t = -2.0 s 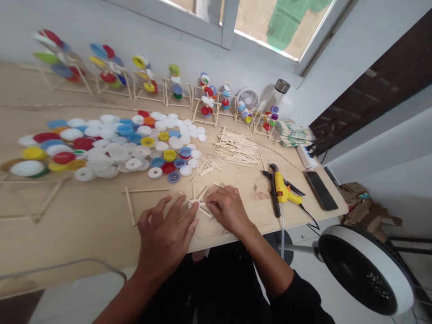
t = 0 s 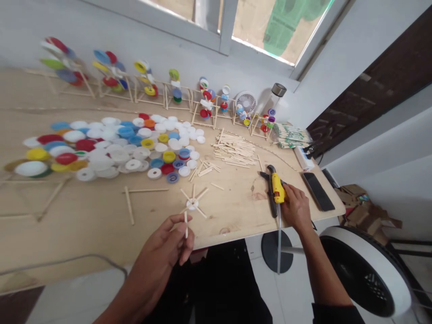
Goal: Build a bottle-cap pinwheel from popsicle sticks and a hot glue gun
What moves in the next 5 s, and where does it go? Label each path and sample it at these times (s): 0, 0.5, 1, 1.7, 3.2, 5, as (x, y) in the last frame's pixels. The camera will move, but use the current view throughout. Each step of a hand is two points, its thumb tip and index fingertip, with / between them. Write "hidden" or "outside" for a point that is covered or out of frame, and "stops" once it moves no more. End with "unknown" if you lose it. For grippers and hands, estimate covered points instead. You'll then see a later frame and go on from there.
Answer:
yellow hot glue gun: (278, 188) (287, 184) (236, 221) (228, 222) (256, 203) (279, 188)
short wooden stick: (186, 224) (191, 214) (192, 213) (192, 210) (191, 210) (200, 210)
right hand: (285, 200)/(281, 186) (286, 193)/(282, 188) (227, 230)/(230, 227) (223, 228)/(231, 233) (248, 207)/(255, 213) (197, 210)/(201, 214)

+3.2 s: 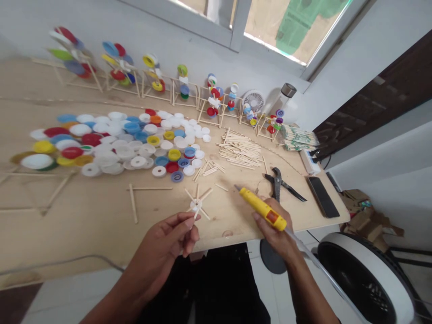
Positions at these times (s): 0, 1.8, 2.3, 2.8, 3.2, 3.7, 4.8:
yellow hot glue gun: (263, 209) (286, 193) stops
short wooden stick: (197, 212) (206, 213) (207, 203) (206, 204) (206, 204) (207, 204) (210, 201)
left hand: (200, 219)/(198, 221) (200, 224)/(202, 230) (187, 215)/(192, 208) (186, 215)/(193, 209) (186, 215)/(193, 211) (185, 215)/(193, 211) (195, 220)/(202, 205)
right hand: (254, 213)/(261, 219) (203, 214)/(206, 217) (213, 206)/(211, 209) (212, 205)/(208, 208) (211, 206)/(207, 209) (212, 205)/(207, 208) (220, 206)/(215, 204)

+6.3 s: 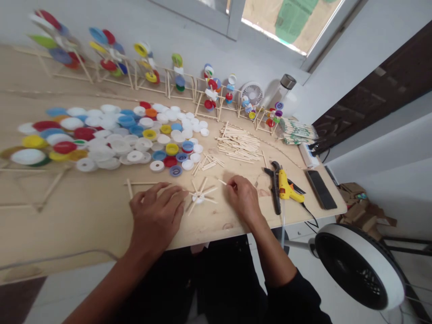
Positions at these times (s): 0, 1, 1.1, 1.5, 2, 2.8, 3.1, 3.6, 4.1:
yellow hot glue gun: (286, 186) (286, 186) (286, 186) (286, 186) (286, 186) (285, 185) (301, 183) (238, 222) (236, 221)
short wooden stick: (223, 183) (212, 199) (212, 199) (212, 199) (216, 215) (208, 208) (207, 207) (201, 205) (200, 205)
left hand: (180, 200)/(188, 195) (185, 207)/(193, 204) (184, 207)/(193, 204) (186, 208)/(194, 202) (207, 222)/(217, 218) (210, 221)/(208, 215) (210, 217)/(207, 211) (203, 214)/(200, 208) (203, 214)/(200, 208)
right hand: (230, 188)/(228, 190) (218, 200)/(215, 204) (219, 201)/(215, 204) (219, 203)/(215, 206) (222, 210)/(218, 214) (290, 196)/(286, 185) (292, 190)/(290, 187) (233, 228)/(234, 229) (231, 224)/(237, 228)

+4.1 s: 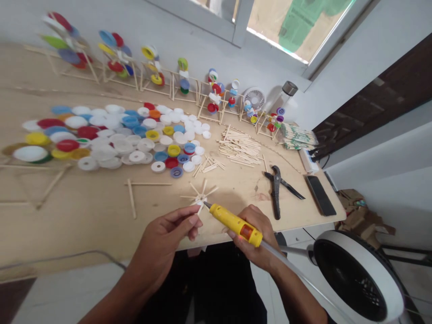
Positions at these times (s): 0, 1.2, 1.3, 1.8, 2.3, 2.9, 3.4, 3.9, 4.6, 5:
yellow hot glue gun: (236, 225) (239, 221) (239, 222) (261, 206) (289, 194) (284, 193) stops
short wooden stick: (200, 208) (202, 209) (203, 209) (204, 208) (206, 211) (207, 211) (208, 217) (213, 200) stops
left hand: (203, 217)/(200, 211) (206, 216)/(203, 211) (207, 216)/(203, 213) (207, 218)/(204, 212) (209, 219)/(206, 211) (211, 217)/(208, 212) (208, 223)/(206, 226) (188, 211)/(194, 205) (189, 209)/(198, 203) (187, 210)/(198, 204)
right hand: (231, 228)/(237, 233) (234, 225)/(241, 230) (234, 225)/(241, 231) (254, 211)/(257, 214) (291, 200)/(287, 193) (293, 205)/(291, 188) (204, 224)/(203, 227) (217, 203)/(215, 206) (214, 203)/(209, 205) (214, 202)/(208, 203)

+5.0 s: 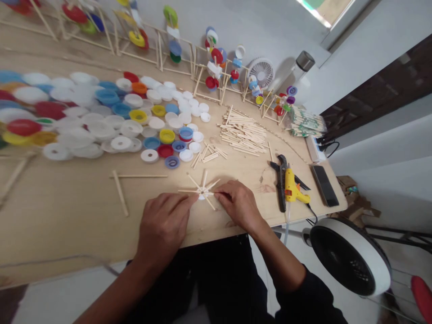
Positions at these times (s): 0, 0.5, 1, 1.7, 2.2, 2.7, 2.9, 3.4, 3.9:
short wooden stick: (213, 184) (213, 184) (212, 182) (211, 181) (207, 180) (199, 184) stops
short wooden stick: (213, 193) (213, 193) (217, 191) (215, 189) (215, 185) (208, 183) stops
short wooden stick: hidden hidden hidden hidden hidden hidden hidden (206, 150) (221, 152)
left hand: (188, 206)/(200, 198) (187, 206)/(200, 200) (199, 209)/(207, 194) (200, 210)/(209, 192) (188, 216)/(196, 203) (185, 206)/(191, 200) (185, 205)/(191, 201) (183, 205)/(189, 202) (181, 205)/(188, 201)
right hand: (217, 194)/(211, 196) (217, 195)/(212, 196) (233, 195)/(226, 194) (234, 197)/(227, 195) (241, 189)/(234, 187) (216, 160)/(211, 160) (213, 157)/(210, 160) (208, 157)/(207, 159) (225, 157)/(217, 150)

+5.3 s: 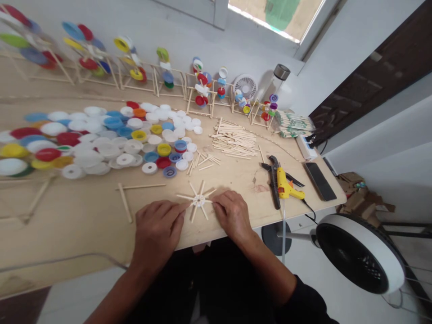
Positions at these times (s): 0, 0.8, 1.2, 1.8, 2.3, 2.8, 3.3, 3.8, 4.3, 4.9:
yellow hot glue gun: (284, 184) (284, 184) (284, 184) (284, 184) (284, 184) (283, 182) (283, 182) (248, 198) (228, 205) (227, 205)
short wooden stick: (210, 202) (210, 201) (210, 201) (211, 201) (196, 219) (188, 206) (193, 201) stops
left hand: (181, 212)/(189, 208) (181, 212)/(189, 205) (194, 214)/(202, 201) (190, 215)/(199, 201) (202, 223)/(199, 227) (184, 222)/(185, 220) (190, 222)/(199, 220) stops
right hand: (215, 202)/(210, 207) (215, 202)/(212, 208) (214, 202)/(212, 207) (218, 202)/(214, 208) (202, 225)/(196, 229) (295, 195)/(291, 183) (289, 194)/(285, 181) (243, 207)/(240, 210) (224, 213)/(223, 218) (224, 211)/(226, 218)

